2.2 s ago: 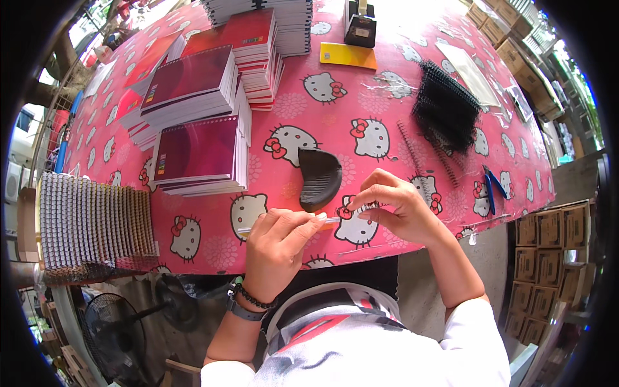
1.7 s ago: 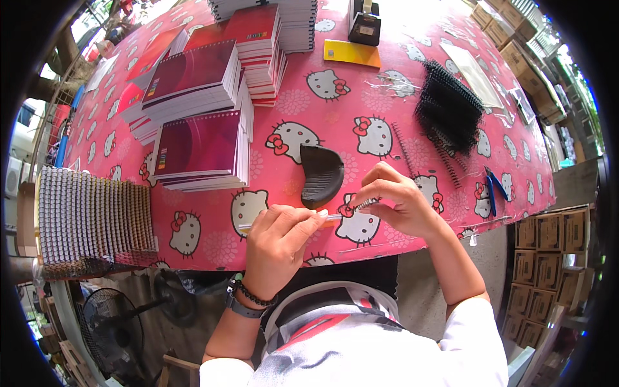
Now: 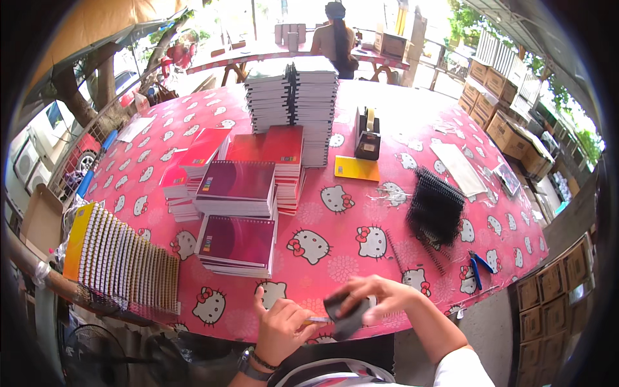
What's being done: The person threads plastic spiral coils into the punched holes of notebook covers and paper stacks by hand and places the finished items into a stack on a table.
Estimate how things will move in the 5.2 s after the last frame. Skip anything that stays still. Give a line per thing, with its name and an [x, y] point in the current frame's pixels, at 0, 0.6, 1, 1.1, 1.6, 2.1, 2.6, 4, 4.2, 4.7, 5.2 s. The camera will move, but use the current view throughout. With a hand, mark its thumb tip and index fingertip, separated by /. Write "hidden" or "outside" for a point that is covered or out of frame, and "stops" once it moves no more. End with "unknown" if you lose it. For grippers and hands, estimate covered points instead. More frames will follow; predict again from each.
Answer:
black curved rubber pad: [346, 314] [340, 302] [350, 262] [349, 261] [349, 261] [349, 261] [349, 262] [330, 307] [320, 297] [310, 305] [324, 270]
black spiral coil: hidden [370, 309] [363, 305] [360, 307] [353, 305] [349, 306] [363, 315] [353, 318] [350, 316] [338, 317] [315, 307]
left hand: [316, 324]/[309, 317] [316, 320]/[308, 314] [318, 316]/[312, 309] [315, 317]/[312, 309] [314, 318]/[311, 308] [319, 317]/[317, 308] [330, 320]/[327, 312] [315, 322]/[287, 312] [315, 323]/[288, 312] [315, 319]/[289, 312] [326, 313]/[301, 303]
right hand: [371, 321]/[346, 310] [366, 310]/[340, 298] [356, 279]/[354, 257] [358, 286]/[354, 266] [350, 311]/[349, 299] [353, 312]/[346, 300] [351, 283]/[347, 251] [337, 313]/[326, 298] [333, 313]/[321, 298] [327, 313]/[313, 302] [314, 317]/[306, 294]

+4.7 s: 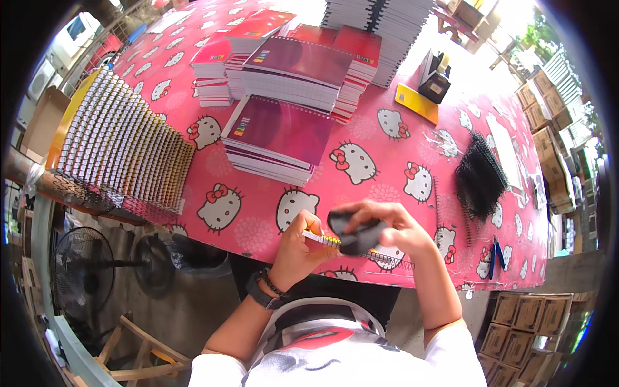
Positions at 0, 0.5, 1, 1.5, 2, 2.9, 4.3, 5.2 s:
black curved rubber pad: [356, 232] [379, 195] stops
small yellow notebook: [327, 241] [347, 236] [359, 240] [365, 252] [355, 264] [173, 232] [71, 111] [71, 111]
small yellow notebook: [417, 104] [417, 104] [417, 104] [417, 104] [417, 104] [417, 104] [417, 104] [400, 120]
black spiral coil: [368, 253] [352, 236] [364, 230] [377, 243] [359, 251] hidden hidden hidden
left hand: [341, 249]/[314, 233] [359, 246]/[336, 226] [350, 233]/[348, 224] [350, 237]/[349, 229] [342, 240]/[341, 232] [200, 256]/[144, 206] [73, 322]/[61, 280] [315, 253]/[309, 198]
right hand: [373, 247]/[351, 229] [350, 247]/[352, 217] [366, 242]/[369, 224] [365, 244]/[372, 226] [341, 250]/[358, 235] [166, 181]/[152, 166] [448, 98]/[450, 92] [399, 111]/[413, 100]

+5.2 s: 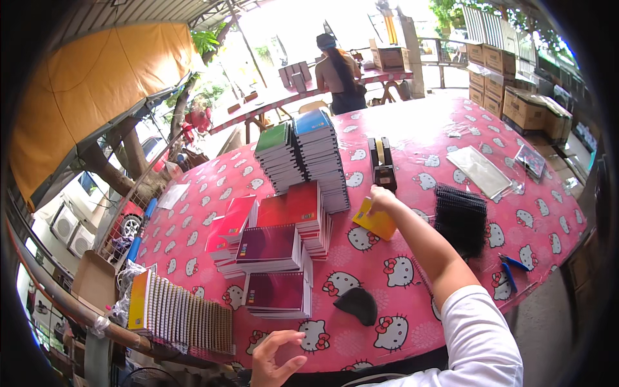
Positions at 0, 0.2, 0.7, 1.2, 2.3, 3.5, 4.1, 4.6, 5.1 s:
black curved rubber pad: [357, 305] [357, 305] [357, 305] [357, 305] [357, 305] [349, 312] [369, 332] [358, 332] [344, 322]
small yellow notebook: [374, 220] [363, 233] [338, 333] [345, 334] [345, 334] [347, 349] [355, 343] [338, 340] [354, 340]
black spiral coil: [417, 283] [417, 283] [417, 283] hidden [386, 324] [390, 345] [399, 344] [384, 347] [379, 342]
left hand: [309, 359]/[295, 330] [317, 347]/[297, 317] [332, 337]/[325, 332] [346, 341]/[352, 329] [359, 337]/[354, 324] [366, 351]/[356, 339] [359, 346]/[351, 340] [354, 344]/[319, 321] [356, 345]/[333, 336]
right hand: [367, 216]/[374, 198] [368, 246]/[362, 227] [359, 330]/[363, 325] [401, 275]/[408, 265] [384, 326]/[370, 310] [361, 324]/[348, 304] [388, 339]/[379, 327] [384, 335]/[369, 325] [358, 336]/[356, 321]

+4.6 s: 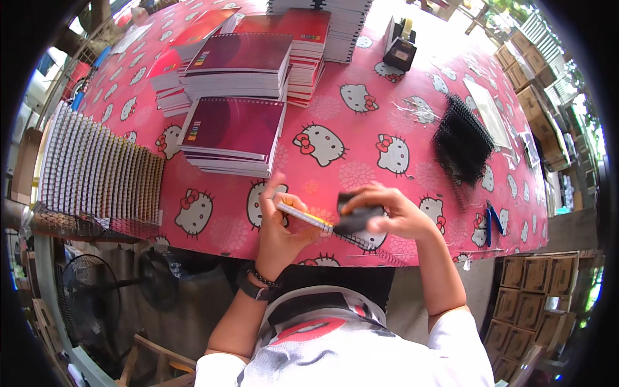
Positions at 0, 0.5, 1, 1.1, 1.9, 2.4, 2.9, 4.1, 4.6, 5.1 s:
black curved rubber pad: [358, 215] [340, 193] [342, 187] [350, 186] [350, 186] [350, 186] [350, 186] [350, 186] [357, 207] [368, 215]
small yellow notebook: [309, 219] [326, 224] [328, 225] [333, 225] [303, 224] [204, 236] [99, 233] [37, 166] stops
black spiral coil: [368, 246] [355, 237] [334, 228] [341, 228] [311, 223] hidden hidden hidden hidden hidden
left hand: [328, 231]/[287, 185] [325, 231]/[299, 211] [330, 232]/[300, 209] [331, 231]/[301, 209] [311, 229]/[292, 215] [217, 236]/[191, 232] [100, 247]/[66, 232] unknown
right hand: [383, 231]/[354, 209] [347, 221]/[336, 198] [339, 212]/[344, 177] [345, 204]/[352, 167] [300, 233]/[304, 213] [207, 253]/[184, 239] [56, 191]/[53, 185] [327, 181]/[325, 157] [351, 230]/[343, 193] [383, 179]/[385, 169]

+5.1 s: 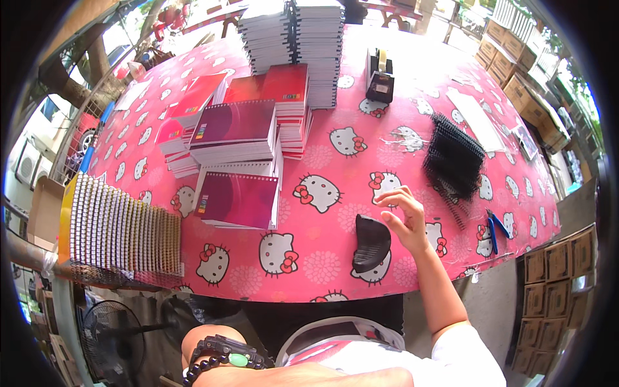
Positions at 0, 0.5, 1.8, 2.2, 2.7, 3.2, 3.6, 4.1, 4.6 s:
stack of unbound purple notebooks: [237, 200] [237, 200] [248, 202] [258, 202] [263, 201] [255, 207] [264, 217] [286, 237] [289, 240]
right hand: [381, 215]/[383, 206] [382, 201]/[379, 197] [277, 178]/[276, 181] [286, 182]/[281, 184] [299, 178]/[289, 181] [301, 179]/[288, 186] [319, 187]/[305, 188] [348, 204]/[332, 199] [354, 237]/[339, 190]

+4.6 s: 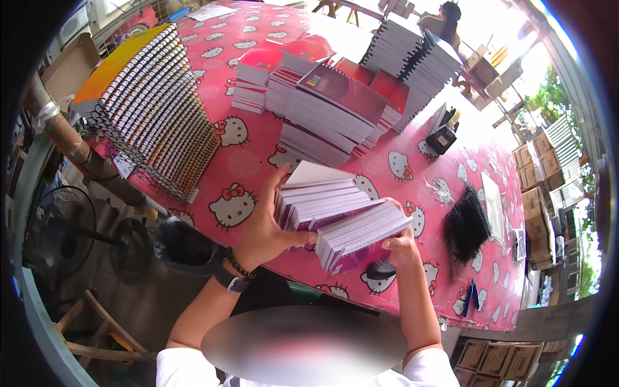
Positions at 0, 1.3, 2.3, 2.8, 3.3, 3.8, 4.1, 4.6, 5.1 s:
stack of unbound purple notebooks: [337, 219] [328, 204] [331, 205] [331, 205] [334, 207] [330, 206] [330, 206] [328, 207] [317, 201]
left hand: [315, 235]/[285, 164] [319, 239]/[264, 160] [318, 235]/[267, 162] [314, 232]/[270, 160] [316, 230]/[269, 162] [315, 224]/[270, 161] [312, 219]/[273, 159] [306, 210]/[265, 159] [289, 211]/[276, 170]
right hand: [381, 243]/[378, 198] [372, 228]/[382, 208] [385, 232]/[393, 214] [378, 231]/[385, 202] [389, 248]/[390, 219] [376, 244]/[368, 207] [368, 245]/[368, 200] [371, 250]/[374, 204] [349, 247]/[343, 210]

